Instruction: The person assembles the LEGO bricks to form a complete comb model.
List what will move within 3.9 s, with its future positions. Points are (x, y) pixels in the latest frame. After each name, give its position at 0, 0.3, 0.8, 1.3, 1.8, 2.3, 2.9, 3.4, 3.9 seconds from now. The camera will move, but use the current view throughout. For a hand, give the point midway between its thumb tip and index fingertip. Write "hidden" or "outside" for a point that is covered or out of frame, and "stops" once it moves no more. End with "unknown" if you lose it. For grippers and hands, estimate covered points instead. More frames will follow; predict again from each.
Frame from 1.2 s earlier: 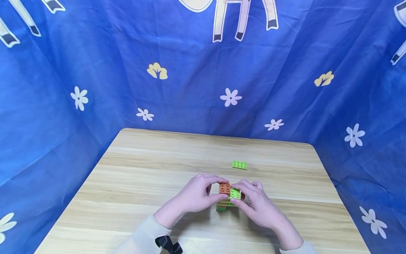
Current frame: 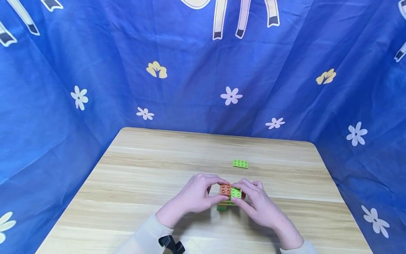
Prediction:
right hand: (220, 195) (220, 195) (220, 195) (220, 194) (220, 195) (219, 195) (232, 183) (236, 174) (235, 168)

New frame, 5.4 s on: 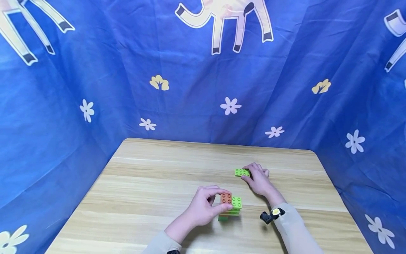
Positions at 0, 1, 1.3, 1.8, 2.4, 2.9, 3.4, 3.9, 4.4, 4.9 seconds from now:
lime green 2x4 LEGO plate: (242, 173) (245, 170) (244, 172) (239, 178) (234, 188) (233, 193) stops
right hand: (232, 173) (234, 171) (232, 173) (226, 181) (222, 191) (221, 196) (221, 198) stops

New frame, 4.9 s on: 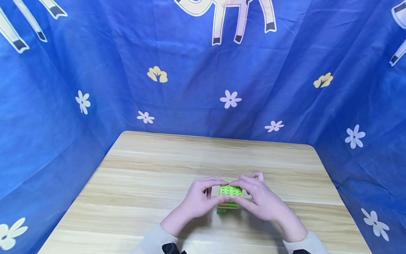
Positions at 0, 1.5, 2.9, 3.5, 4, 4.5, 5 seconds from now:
orange and green LEGO comb assembly: (228, 201) (228, 201) (228, 198) (228, 193) (227, 191) stops
lime green 2x4 LEGO plate: (231, 190) (231, 191) (232, 184) (230, 176) (230, 174) stops
left hand: (218, 191) (220, 193) (218, 186) (218, 179) (216, 175) (215, 171) (212, 178)
right hand: (219, 194) (220, 195) (221, 186) (224, 189) (224, 186) stops

